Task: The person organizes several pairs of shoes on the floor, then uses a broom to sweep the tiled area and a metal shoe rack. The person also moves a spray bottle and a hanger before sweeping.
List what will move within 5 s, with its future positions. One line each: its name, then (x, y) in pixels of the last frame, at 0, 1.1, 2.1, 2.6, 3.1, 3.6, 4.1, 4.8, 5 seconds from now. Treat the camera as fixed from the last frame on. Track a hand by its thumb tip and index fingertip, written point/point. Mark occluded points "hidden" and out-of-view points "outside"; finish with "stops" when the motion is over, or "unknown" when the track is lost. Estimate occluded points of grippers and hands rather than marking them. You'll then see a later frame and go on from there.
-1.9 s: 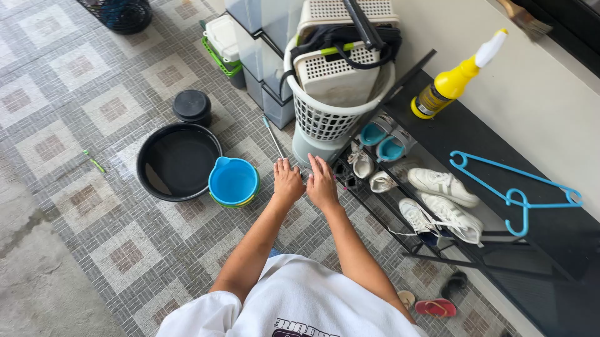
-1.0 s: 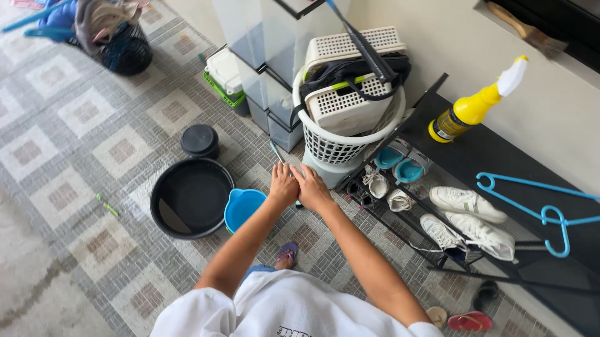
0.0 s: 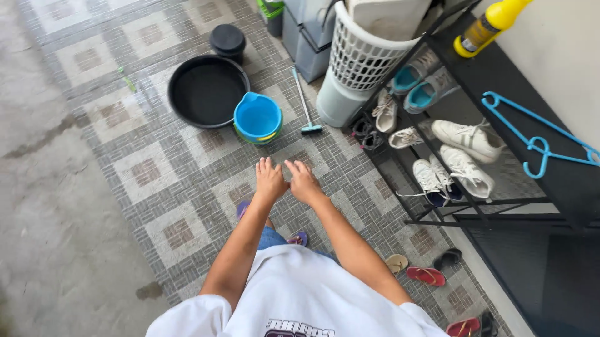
white sneaker with grey heel: (467, 139) (467, 139) (467, 139) (467, 139) (467, 139) (461, 142) (383, 126) (325, 139) (325, 142)
white sneaker with grey heel: (466, 170) (466, 170) (466, 170) (466, 170) (466, 170) (463, 180) (393, 168) (326, 178) (320, 176)
left hand: (288, 180)/(279, 162) (302, 170)/(305, 149) (370, 131)/(382, 122) (426, 167)/(435, 162) (450, 179)/(459, 176) (449, 167)/(453, 165) (370, 150)/(368, 151) (326, 166)/(323, 168) (326, 163)/(321, 165)
right hand: (294, 178)/(287, 159) (316, 158)/(326, 138) (376, 152)/(393, 143) (441, 179)/(452, 170) (460, 194)/(471, 191) (462, 196)/(470, 195) (410, 177)/(413, 173) (337, 177)/(339, 174) (335, 174)/(336, 172)

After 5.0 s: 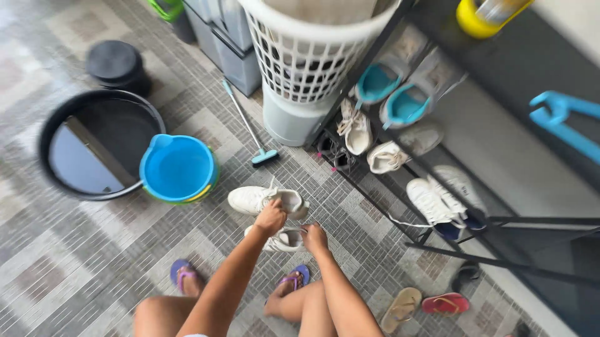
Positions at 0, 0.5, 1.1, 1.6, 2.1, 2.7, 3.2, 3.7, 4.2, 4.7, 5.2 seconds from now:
white sneaker with grey heel: (267, 201) (275, 188) (273, 198) (281, 202) (281, 202) (281, 202) (281, 202) (276, 208) (289, 220) stops
white sneaker with grey heel: (278, 239) (283, 219) (283, 219) (283, 219) (283, 219) (283, 219) (283, 219) (266, 215) (255, 210) stops
grey running shoe with pink heel tab: (327, 147) (327, 147) (327, 147) (327, 147) (332, 154) (329, 172) (322, 203) (322, 206) (321, 211) (319, 210) (299, 198)
grey running shoe with pink heel tab: (344, 161) (344, 161) (344, 161) (344, 161) (348, 172) (348, 183) (343, 196) (349, 199) stops
left hand: (283, 216)/(277, 219) (287, 200)/(285, 200) (292, 203)/(290, 202) (322, 179)/(320, 177) (324, 168)/(322, 166) (319, 195)/(324, 191) (320, 222)/(327, 212) (289, 207)/(289, 203) (315, 232)/(315, 230) (310, 221)/(308, 216) (296, 222)/(295, 218)
right hand: (299, 229)/(300, 225) (296, 208)/(298, 199) (301, 194)/(303, 188) (335, 181)/(341, 178) (335, 183)/(343, 174) (347, 200)/(347, 194) (339, 224)/(343, 218) (296, 200)/(297, 195) (342, 207)/(342, 202) (371, 217)/(382, 210) (352, 214)/(358, 213)

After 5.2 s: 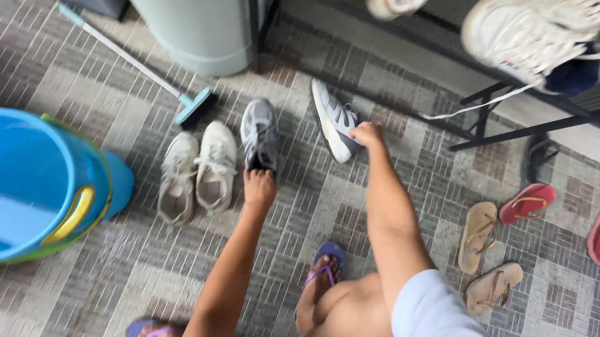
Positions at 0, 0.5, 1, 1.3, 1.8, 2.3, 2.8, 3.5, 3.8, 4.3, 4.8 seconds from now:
grey running shoe with pink heel tab: (260, 136) (260, 147) (238, 158) stops
grey running shoe with pink heel tab: (336, 120) (305, 135) (297, 134) stops
cream sneaker with beige laces: outside outside outside outside (345, 125) (341, 189) (330, 176) stops
cream sneaker with beige laces: (394, 7) (394, 7) (394, 7) outside (403, 160) (367, 190) stops
white Fila sneaker with navy lining: (530, 47) (530, 47) (530, 47) (530, 47) (530, 47) (530, 47) (530, 47) (426, 108) (265, 184) (179, 221) (150, 271)
white Fila sneaker with navy lining: (567, 17) (567, 17) (567, 17) (567, 17) (567, 17) (567, 17) (567, 17) (498, 50) (277, 143) (170, 179) (141, 227)
left hand: (273, 175)/(270, 170) (277, 165)/(271, 165) (345, 12)/outside outside (318, 197)/(314, 186) (346, 208)/(349, 178) (482, 118)/(523, 82) (395, 164)/(396, 132) (201, 169)/(195, 166) (138, 182)/(119, 206) (102, 188)/(119, 186)
right hand: (349, 135)/(356, 130) (293, 109)/(296, 103) (377, 0)/outside (380, 4)/outside (384, 221)/(391, 212) (421, 185)/(432, 173) (532, 88)/(582, 42) (483, 127)/(509, 114) (317, 168)/(321, 152) (234, 187)/(235, 169) (196, 225)/(194, 212)

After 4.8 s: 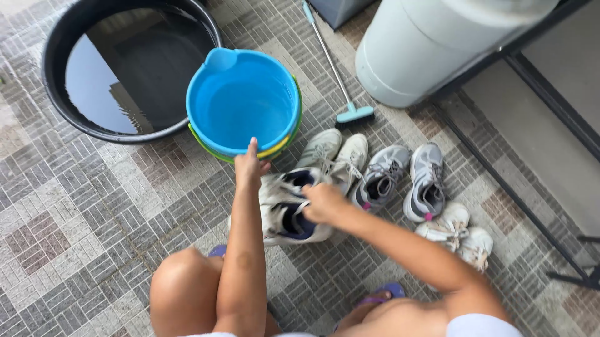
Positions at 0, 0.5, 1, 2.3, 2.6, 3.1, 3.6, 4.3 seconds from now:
white Fila sneaker with navy lining: (284, 223) (225, 203) (234, 200) stops
white Fila sneaker with navy lining: (292, 186) (235, 175) (245, 171) stops
grey sneaker with turquoise lining: hidden hidden hidden outside outside (317, 161) (338, 221) (337, 236)
grey sneaker with turquoise lining: hidden hidden hidden outside outside (375, 175) (370, 256) (386, 253)
left hand: (254, 143)/(256, 148) (290, 163)/(255, 160) (399, 138)/(385, 117) outside (544, 67)/(540, 40) (317, 176)/(312, 161) (339, 236)/(334, 220) (323, 240)/(325, 233)
right hand: (307, 208)/(309, 197) (265, 186)/(264, 177) (372, 120)/(383, 101) outside outside (371, 190)/(390, 186) (356, 266)/(373, 260) (378, 262)/(382, 258)

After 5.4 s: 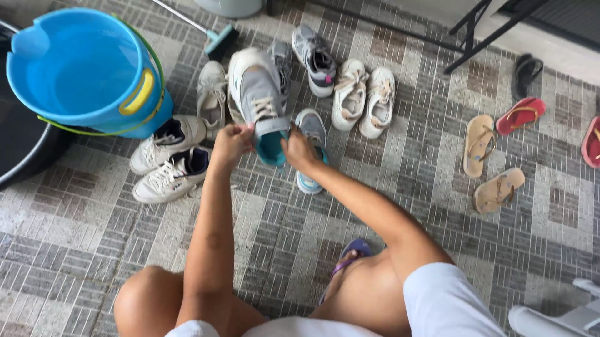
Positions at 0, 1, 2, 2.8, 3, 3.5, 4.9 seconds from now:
white sneaker with grey heel: (231, 86) (231, 86) (231, 86) (231, 86) (231, 86) (231, 86) (245, 85)
white Fila sneaker with navy lining: (173, 176) (187, 166) (123, 187) (74, 220) stops
white Fila sneaker with navy lining: (168, 143) (179, 133) (138, 154) (89, 185) stops
grey sneaker with turquoise lining: (260, 103) (274, 170) (274, 165) (251, 172) (253, 177) (270, 174) (179, 183)
grey sneaker with turquoise lining: (311, 148) (311, 148) (311, 148) (311, 148) (301, 150) (302, 169) (221, 174)
left hand: (252, 121)/(251, 130) (211, 137)/(197, 119) (177, 172)/(169, 162) (282, 183)/(270, 194) (286, 192)/(273, 196) (291, 187)/(269, 183) (209, 180)/(201, 180)
right hand: (283, 137)/(291, 122) (269, 170)/(278, 161) (180, 183)/(166, 162) (279, 146)/(283, 142) (289, 182)/(300, 176) (292, 202)/(294, 201) (226, 119)/(241, 116)

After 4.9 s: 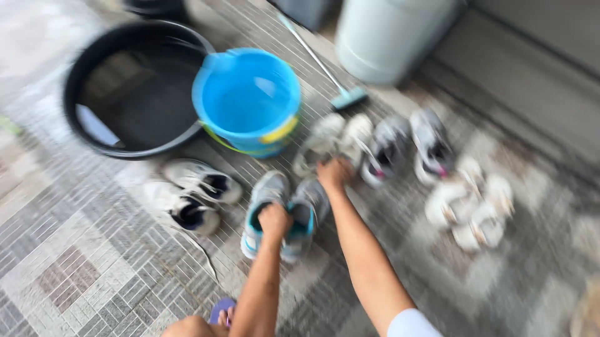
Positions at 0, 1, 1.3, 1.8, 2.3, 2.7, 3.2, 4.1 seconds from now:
white sneaker with grey heel: (353, 145) (281, 91) (17, 2) outside outside outside outside outside
white sneaker with grey heel: (319, 145) (231, 102) outside outside outside outside outside outside
grey sneaker with turquoise lining: (264, 212) (151, 218) outside outside outside outside outside outside
grey sneaker with turquoise lining: (304, 217) (105, 218) outside hidden outside outside outside outside
left hand: (284, 215)/(277, 212) (102, 248)/(96, 232) outside outside outside outside outside outside
right hand: (319, 165)/(332, 166) (259, 118)/(277, 123) (3, 81)/(36, 60) outside outside outside outside unknown

